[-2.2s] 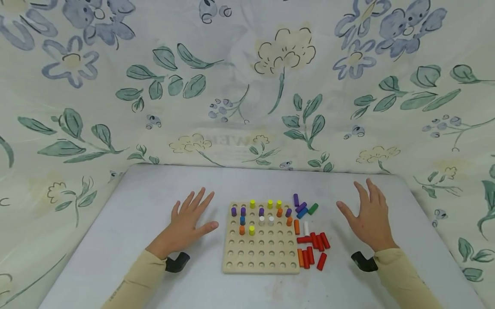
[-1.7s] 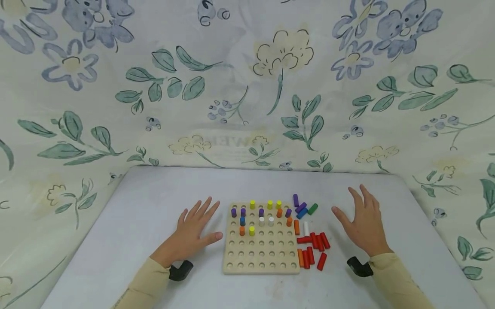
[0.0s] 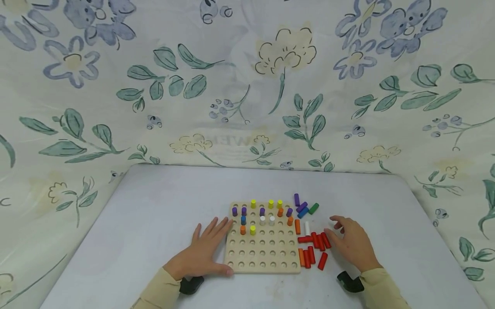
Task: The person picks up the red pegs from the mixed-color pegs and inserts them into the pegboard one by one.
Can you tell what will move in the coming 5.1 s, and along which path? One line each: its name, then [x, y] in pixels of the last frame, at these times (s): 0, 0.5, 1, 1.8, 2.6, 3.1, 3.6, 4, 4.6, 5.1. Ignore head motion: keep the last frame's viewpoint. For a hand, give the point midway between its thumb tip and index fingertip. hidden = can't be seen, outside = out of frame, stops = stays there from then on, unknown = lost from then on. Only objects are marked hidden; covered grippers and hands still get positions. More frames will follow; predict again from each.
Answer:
red wooden peg: [326, 240] [326, 240] [326, 238] [327, 233] [325, 225] [320, 222] [311, 222] [303, 222] [293, 223] [282, 224]
right hand: [314, 225] [312, 231] [310, 233] [312, 233] [309, 226] [304, 222] [295, 222] [288, 223] [279, 223] [266, 225]

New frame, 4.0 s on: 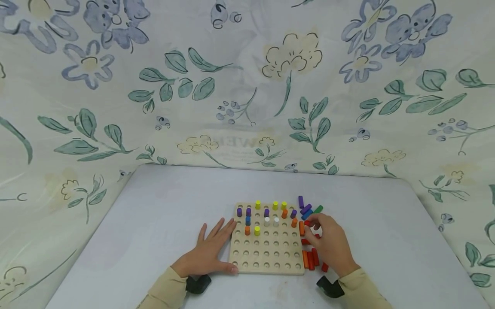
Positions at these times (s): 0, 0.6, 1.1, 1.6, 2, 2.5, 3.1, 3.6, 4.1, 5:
red wooden peg: [308, 223] [298, 224] [286, 224] [274, 228] [267, 231] [258, 233] [248, 235] [242, 237] [239, 239] [237, 240]
right hand: [292, 224] [283, 223] [270, 225] [258, 229] [252, 230] [245, 233] [236, 233] [229, 235] [227, 237] [225, 237]

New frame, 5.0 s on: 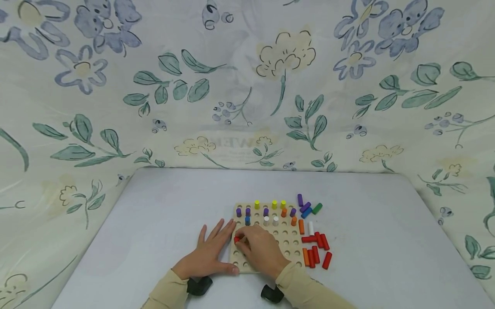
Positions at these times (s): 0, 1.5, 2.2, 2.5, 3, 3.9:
right hand: [224, 238] [241, 230] [265, 226] [272, 224] [283, 225] [302, 221]

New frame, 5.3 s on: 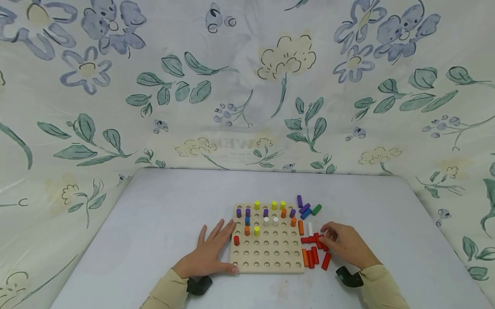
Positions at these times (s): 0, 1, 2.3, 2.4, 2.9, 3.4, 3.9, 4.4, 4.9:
red wooden peg: [323, 244] [324, 242] [325, 233] [324, 232] [322, 228] [318, 228] [311, 230] [303, 231] [295, 232]
right hand: [305, 235] [306, 237] [309, 232] [308, 232] [306, 228] [303, 227] [296, 228] [287, 229] [280, 231]

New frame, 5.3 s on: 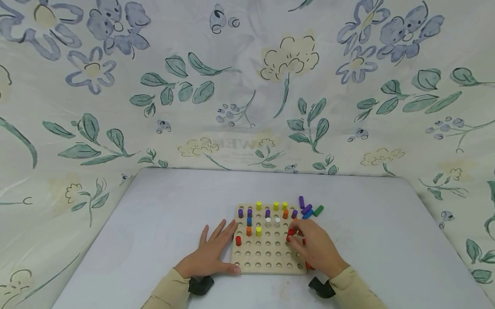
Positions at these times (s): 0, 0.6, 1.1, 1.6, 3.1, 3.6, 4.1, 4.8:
red wooden peg: [291, 233] [281, 236] [273, 237] [266, 238] [252, 240] stops
right hand: [276, 234] [268, 235] [259, 236] [252, 237] [238, 238] stops

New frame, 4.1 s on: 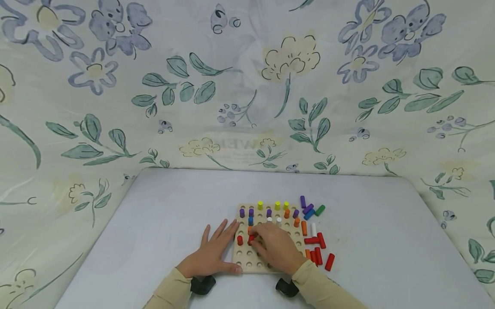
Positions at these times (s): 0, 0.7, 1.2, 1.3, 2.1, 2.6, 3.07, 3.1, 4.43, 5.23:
right hand: [238, 236] [236, 237] [236, 238] [236, 238] [241, 236] [252, 232] [262, 230] [262, 230] [292, 231] [304, 229]

